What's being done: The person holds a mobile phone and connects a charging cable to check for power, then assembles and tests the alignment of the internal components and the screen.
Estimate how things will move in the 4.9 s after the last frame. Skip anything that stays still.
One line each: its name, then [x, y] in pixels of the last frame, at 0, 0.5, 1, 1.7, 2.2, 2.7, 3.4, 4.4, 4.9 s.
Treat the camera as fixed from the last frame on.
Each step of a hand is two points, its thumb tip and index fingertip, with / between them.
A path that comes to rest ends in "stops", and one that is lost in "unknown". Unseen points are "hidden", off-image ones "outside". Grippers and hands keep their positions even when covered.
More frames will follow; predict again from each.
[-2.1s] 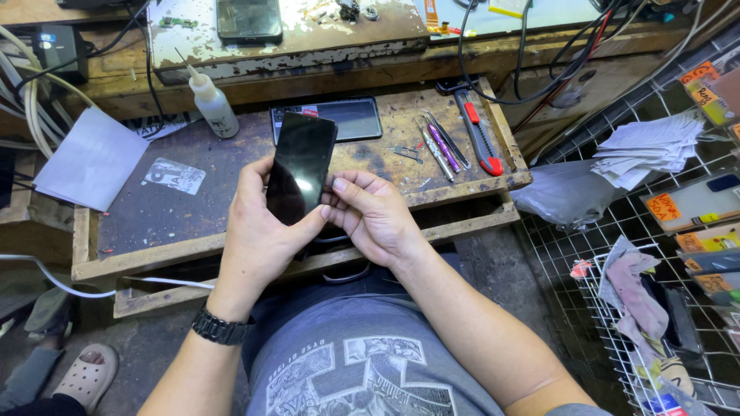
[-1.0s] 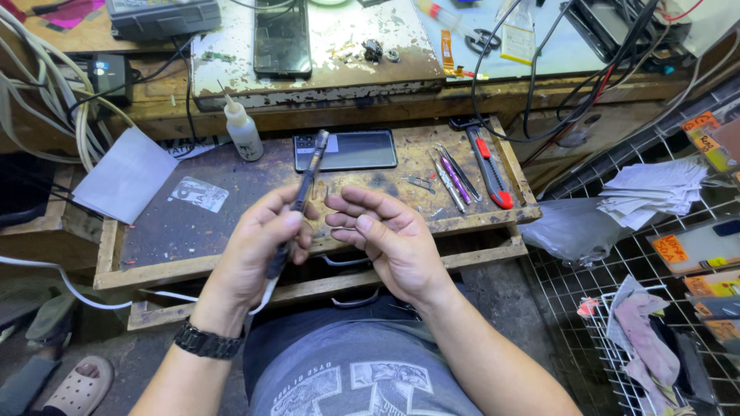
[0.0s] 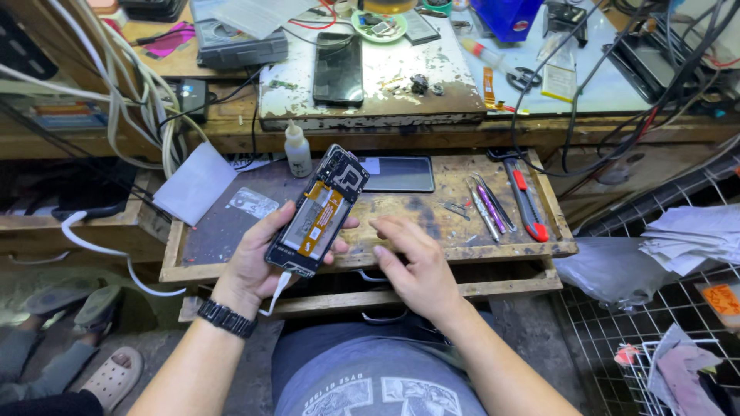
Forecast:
white charging cable: [156, 292] [142, 300] [134, 304] [134, 302] [128, 303] stops
left hand: [290, 200]/[340, 198] [281, 215]/[318, 212] [280, 222]/[318, 218] [304, 234]/[317, 198] [329, 252]/[319, 195] [343, 257]/[321, 196] stops
right hand: [379, 248]/[373, 219] [324, 243]/[303, 193] [329, 242]/[321, 200] [324, 253]/[316, 206] [343, 219]/[338, 217] [356, 220]/[352, 221] [361, 219]/[356, 216] [360, 223]/[354, 223] [361, 221]/[357, 214]

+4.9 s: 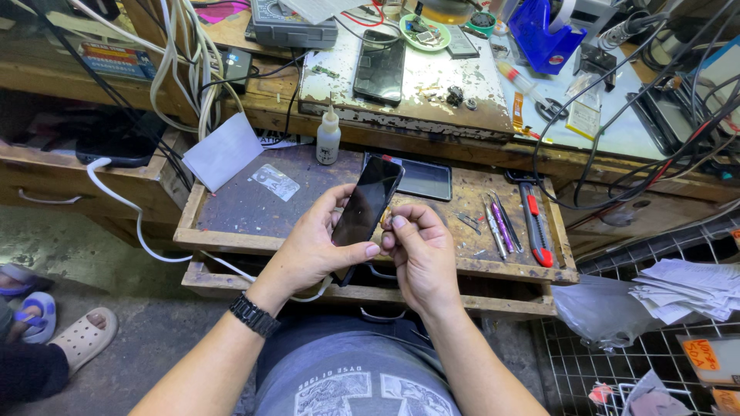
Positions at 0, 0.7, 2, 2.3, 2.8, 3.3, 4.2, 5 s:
black smartphone with open back: [367, 208] [366, 206] [360, 210] [357, 210] [359, 212] [360, 214] [367, 212] [340, 214]
left hand: [375, 250]/[362, 190] [373, 249]/[362, 189] [362, 239]/[365, 191] [357, 233]/[366, 193] [358, 232]/[367, 194] [366, 241]/[367, 193] [370, 222]/[376, 199] [332, 197]/[358, 214]
right hand: [400, 218]/[397, 211] [397, 221]/[398, 204] [394, 220]/[396, 208] [390, 217]/[392, 208] [382, 213]/[377, 209] [379, 213]/[378, 211] [385, 213]/[388, 205] [385, 219]/[386, 209]

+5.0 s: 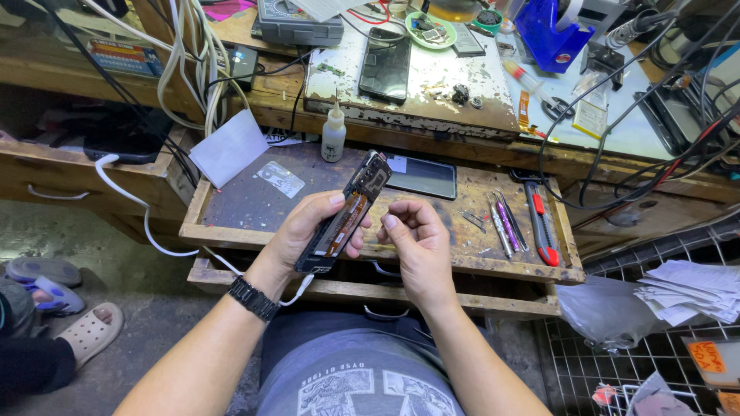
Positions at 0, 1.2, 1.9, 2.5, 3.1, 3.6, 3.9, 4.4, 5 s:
black smartphone with open back: [343, 213] [327, 209] [339, 219] [341, 219] [337, 218] [342, 219] [342, 221] [341, 219] [383, 218]
left hand: [336, 195]/[362, 212] [309, 183]/[360, 197] [336, 202]/[366, 208] [337, 198]/[369, 207] [328, 196]/[358, 209] [338, 201]/[362, 214] [337, 203]/[363, 216] [336, 201]/[361, 212] [394, 238]/[374, 209]
right hand: [388, 218]/[390, 208] [385, 223]/[385, 209] [353, 240]/[347, 202] [355, 242]/[348, 204] [365, 240]/[361, 200] [366, 243]/[365, 201] [367, 244]/[364, 202] [390, 230]/[397, 191] [417, 224]/[412, 206]

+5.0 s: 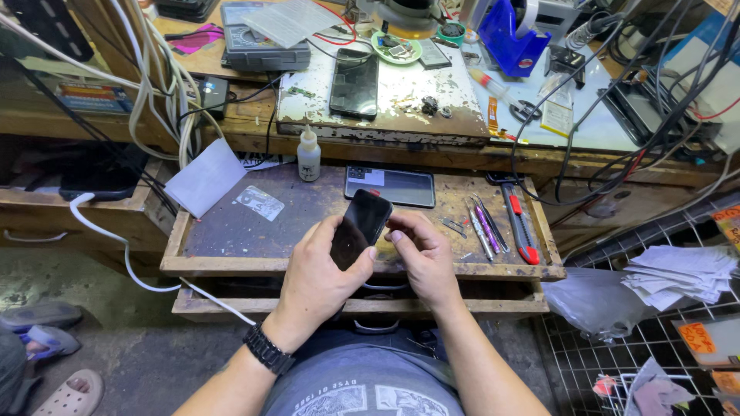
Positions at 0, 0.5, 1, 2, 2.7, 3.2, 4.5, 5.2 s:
black smartphone with open back: [358, 231] [343, 225] [320, 239] [320, 242] [322, 237] [322, 241] [327, 230] [321, 229]
phone back cover: [390, 186] [390, 186] [390, 186] [390, 186] [390, 186] [390, 186] [383, 214] [363, 211]
white charging cable: [156, 289] [153, 288] [153, 286] [158, 285] [169, 278] [193, 278] [181, 285] [176, 288]
left hand: [370, 250]/[348, 224] [355, 236]/[347, 223] [322, 220]/[339, 236] [315, 221]/[339, 233] [316, 216]/[339, 232] [316, 222]/[342, 232] [314, 207]/[338, 215] [306, 210]/[331, 212]
right hand: [393, 234]/[387, 217] [378, 255]/[374, 232] [347, 265]/[329, 229] [353, 258]/[351, 217] [351, 263]/[333, 217] [408, 231]/[406, 205] [417, 210]/[418, 201] [400, 224]/[397, 205]

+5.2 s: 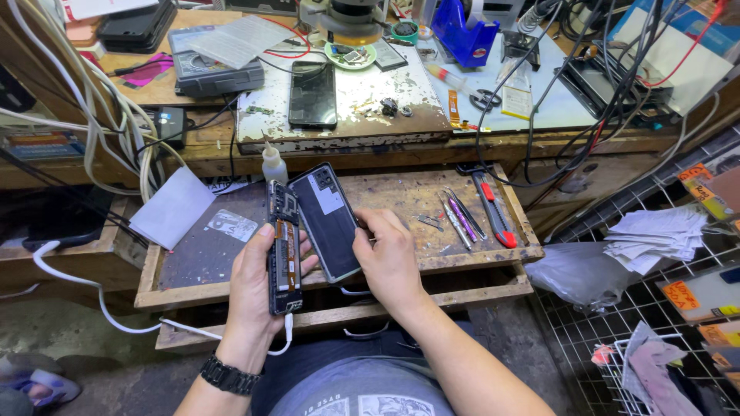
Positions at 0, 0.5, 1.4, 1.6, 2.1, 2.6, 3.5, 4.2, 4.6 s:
phone back cover: [326, 222] [337, 229] [313, 231] [311, 230] [305, 234] [305, 234] [304, 234] [303, 229] [301, 227]
left hand: [264, 230]/[293, 228] [269, 228]/[291, 229] [290, 228]/[302, 217] [285, 228]/[301, 214] [275, 227]/[302, 214] [272, 227]/[302, 216] [273, 229]/[297, 211] stops
right hand: [361, 230]/[357, 212] [371, 233]/[368, 218] [299, 287]/[312, 222] [294, 293]/[309, 223] [291, 295]/[304, 226] [289, 293]/[299, 229] stops

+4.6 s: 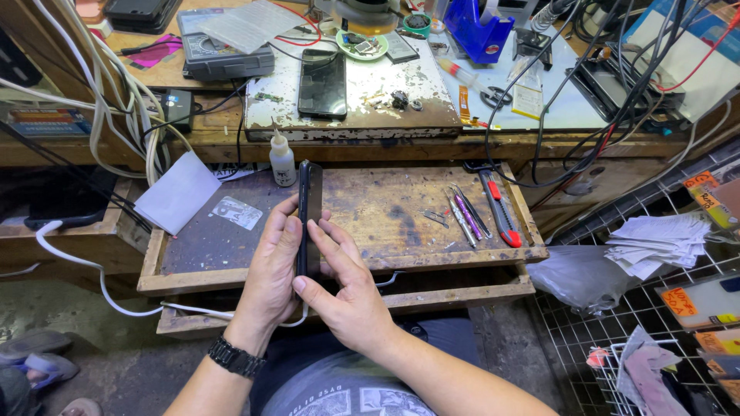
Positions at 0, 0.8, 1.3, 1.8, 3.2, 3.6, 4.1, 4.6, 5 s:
black smartphone with open back: [303, 230] [313, 236] [311, 244] [319, 251] [325, 255] [323, 253] [322, 236] [278, 218] [264, 217]
phone back cover: [314, 217] [316, 235] [318, 244] [325, 251] hidden hidden hidden [281, 218] [267, 217]
white charging cable: [138, 313] [135, 322] [138, 316] [148, 307] [148, 305] [146, 304] [148, 296] [152, 305] [147, 308]
left hand: [290, 219]/[308, 199] [325, 251]/[308, 224] [326, 263]/[312, 228] [330, 269]/[321, 233] [334, 271]/[330, 244] [338, 273]/[331, 244] [333, 275]/[324, 241] [289, 226]/[268, 202] [276, 222]/[250, 202]
right hand: [299, 284]/[309, 224] [308, 300]/[318, 225] [333, 273]/[326, 231] [343, 258]/[337, 225] [345, 250]/[341, 245] [349, 251]/[343, 249] [352, 249]/[341, 246] [292, 297]/[282, 293] [278, 311]/[275, 318]

